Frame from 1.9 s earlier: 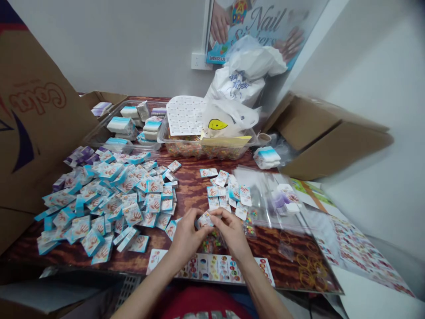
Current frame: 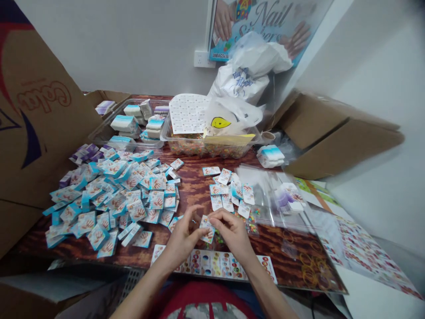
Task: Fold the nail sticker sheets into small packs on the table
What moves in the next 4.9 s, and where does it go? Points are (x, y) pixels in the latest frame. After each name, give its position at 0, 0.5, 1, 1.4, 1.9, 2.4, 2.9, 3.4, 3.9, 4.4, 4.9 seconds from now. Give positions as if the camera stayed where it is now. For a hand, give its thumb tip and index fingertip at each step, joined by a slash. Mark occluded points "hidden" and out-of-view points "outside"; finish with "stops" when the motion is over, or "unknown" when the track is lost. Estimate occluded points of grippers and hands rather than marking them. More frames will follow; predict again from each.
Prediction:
small white and blue nail sticker box: (207, 229) (164, 234) (163, 243) stops
colorful nail sticker strip: (214, 264) (214, 264) (209, 270) (214, 273) (220, 292) (220, 303) (215, 271) (203, 265) (202, 259) (209, 246) (226, 240)
tiny clear bag of colorful beads: hidden hidden hidden hidden hidden hidden hidden (227, 239) (226, 239) (243, 237) (227, 238)
left hand: (209, 228)/(205, 210) (162, 237)/(162, 222) (180, 268)/(185, 257) (193, 270)/(200, 262) (215, 285)/(216, 291) (218, 286)/(223, 281) (210, 253)/(211, 254) (204, 265)/(205, 280) (205, 257)/(203, 268) (213, 246)/(207, 257) (228, 245)/(229, 248)
right hand: (211, 217)/(210, 226) (220, 248)/(220, 254) (227, 266)/(222, 259) (227, 263)/(231, 270) (233, 295)/(233, 309) (230, 288)/(226, 303) (220, 270)/(223, 271) (225, 240)/(225, 244) (229, 241)/(224, 236) (238, 237)/(241, 241) (225, 237)/(230, 239)

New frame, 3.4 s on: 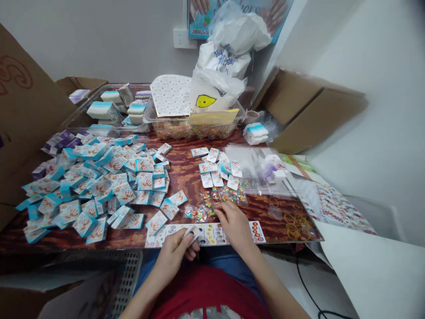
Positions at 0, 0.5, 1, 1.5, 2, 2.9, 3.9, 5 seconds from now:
small white and blue nail sticker box: (207, 180) (207, 180) (207, 180) (207, 180) (204, 179) (200, 188) (201, 185) (201, 194)
colorful nail sticker strip: (195, 233) (193, 228) (199, 215) (215, 206) (218, 201) (208, 184) hidden hidden
tiny clear bag of colorful beads: (217, 210) (216, 211) (231, 205) (216, 206) (219, 202) hidden hidden hidden
left hand: (196, 233)/(197, 248) (196, 226)/(195, 238) (202, 214)/(198, 227) (217, 211)/(219, 214) (203, 171)/(205, 164) (193, 193)/(199, 179) (198, 189)/(201, 181) (200, 192)/(199, 185)
right hand: (215, 211)/(215, 215) (219, 212)/(215, 208) (227, 206)/(230, 208) (214, 205)/(219, 207) (220, 199)/(227, 204) (206, 184)/(213, 188) (205, 180)/(204, 185) (205, 183)/(203, 185)

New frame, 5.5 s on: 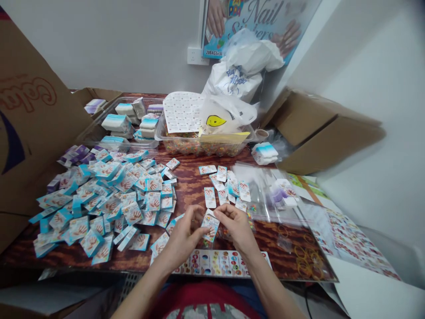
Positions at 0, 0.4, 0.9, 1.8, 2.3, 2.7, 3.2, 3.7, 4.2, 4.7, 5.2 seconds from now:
small white and blue nail sticker box: (210, 228) (207, 232) (162, 224) (166, 245) stops
colorful nail sticker strip: (212, 262) (212, 262) (212, 262) (209, 258) (222, 282) (219, 277) (213, 289) (210, 276) (208, 267) (209, 264) (200, 261)
left hand: (209, 228)/(205, 213) (206, 231)/(206, 211) (154, 235)/(161, 217) (186, 268)/(194, 258) outside/(217, 305) (212, 315)/(209, 290) (202, 316)/(219, 308) (208, 277)/(204, 272) (202, 266)/(207, 266) (209, 278)/(215, 279) (201, 264)/(201, 271)
right hand: (214, 211)/(216, 217) (211, 221)/(211, 228) (214, 251)/(211, 251) (218, 254)/(221, 262) (237, 298)/(239, 313) (240, 298)/(238, 311) (232, 300)/(224, 304) (220, 271)/(222, 283) (215, 276)/(214, 257) (205, 278)/(208, 283) (214, 240)/(212, 243)

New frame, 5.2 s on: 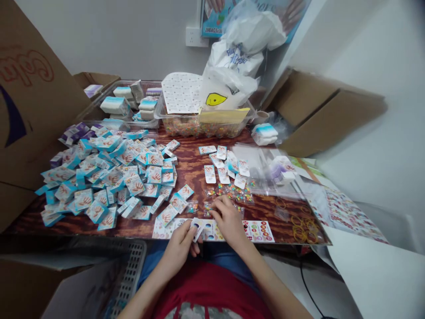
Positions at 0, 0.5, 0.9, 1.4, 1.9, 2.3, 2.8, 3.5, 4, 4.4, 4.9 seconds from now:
small white and blue nail sticker box: (210, 175) (210, 175) (210, 175) (211, 178) (210, 191) (205, 200) (208, 206) (205, 206) (209, 203) stops
colorful nail sticker strip: (199, 229) (215, 218) (229, 205) (217, 205) (228, 182) (218, 193) (217, 199) (211, 196) hidden hidden hidden
tiny clear bag of colorful beads: (210, 208) (218, 213) (233, 199) (222, 201) (232, 177) (219, 192) (217, 199) hidden hidden hidden hidden
left hand: (200, 225)/(200, 235) (214, 226)/(219, 225) (201, 184)/(217, 176) (205, 177)/(210, 174) (206, 183)/(213, 183) (203, 193)/(211, 193) (203, 199)/(212, 200) (201, 196)/(210, 197) (203, 196)/(211, 195) (203, 197)/(210, 196) (204, 196)/(211, 191)
right hand: (213, 209)/(210, 211) (221, 220)/(218, 214) (233, 207)/(236, 206) (224, 202)/(224, 207) (234, 178)/(235, 183) (219, 193)/(223, 197) (217, 198)/(220, 202) (209, 200)/(207, 203) (213, 193)/(214, 202) stops

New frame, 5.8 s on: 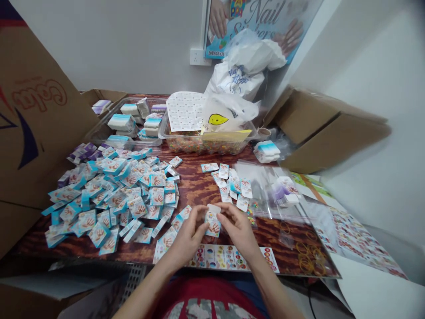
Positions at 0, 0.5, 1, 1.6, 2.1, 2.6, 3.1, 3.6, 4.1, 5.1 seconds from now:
small white and blue nail sticker box: (212, 222) (210, 230) (210, 234) (186, 220) (173, 221) stops
colorful nail sticker strip: (216, 257) (216, 257) (216, 257) (216, 257) (210, 257) (216, 254) (215, 253) (212, 276) (208, 242) (211, 270)
left hand: (210, 222)/(210, 211) (205, 228)/(207, 210) (205, 230)/(209, 213) (179, 225)/(182, 209) (191, 246)/(195, 236) (198, 253)/(202, 244) (208, 281)/(213, 264) (205, 266)/(216, 275) (207, 240)/(203, 236) (208, 256)/(214, 253)
right hand: (217, 214)/(213, 207) (211, 216)/(215, 220) (212, 221)/(214, 230) (212, 231)/(208, 227) (223, 258)/(222, 250) (224, 247)/(226, 255) (225, 266)/(231, 279) (227, 267)/(219, 278) (215, 252)/(214, 241) (213, 268)/(216, 274)

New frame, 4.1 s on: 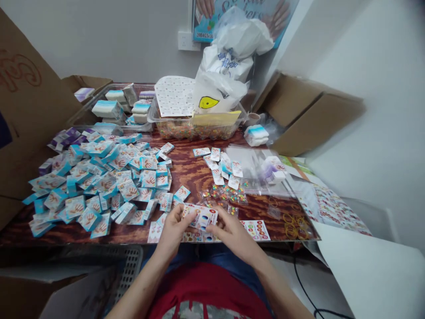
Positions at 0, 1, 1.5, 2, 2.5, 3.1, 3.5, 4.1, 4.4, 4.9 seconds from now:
small white and blue nail sticker box: (202, 152) (202, 152) (202, 152) (202, 152) (202, 152) (197, 156) (191, 158) (196, 183) (195, 190) (193, 198)
colorful nail sticker strip: (201, 218) (205, 241) (197, 232) (198, 216) (219, 202) (216, 210) (229, 151) (210, 163) (205, 177) (199, 188)
tiny clear bag of colorful beads: hidden (205, 210) (203, 209) (210, 209) (217, 205) (219, 213) (230, 154) (213, 166) (208, 180) (201, 191)
left hand: (198, 212)/(195, 211) (200, 228)/(207, 226) (201, 227)/(206, 229) (203, 217)/(203, 221) (214, 211)/(213, 217) (197, 164)/(203, 161) (198, 157)/(197, 161) (194, 180)/(198, 181) (191, 186)/(196, 190) (192, 191)/(196, 197)
right hand: (207, 223)/(206, 215) (205, 238)/(208, 243) (205, 214)/(202, 220) (213, 207)/(214, 210) (215, 208)/(219, 209) (219, 213)/(223, 219) (230, 152)/(233, 155) (213, 165)/(216, 167) (206, 179)/(211, 184) (200, 194)/(203, 195)

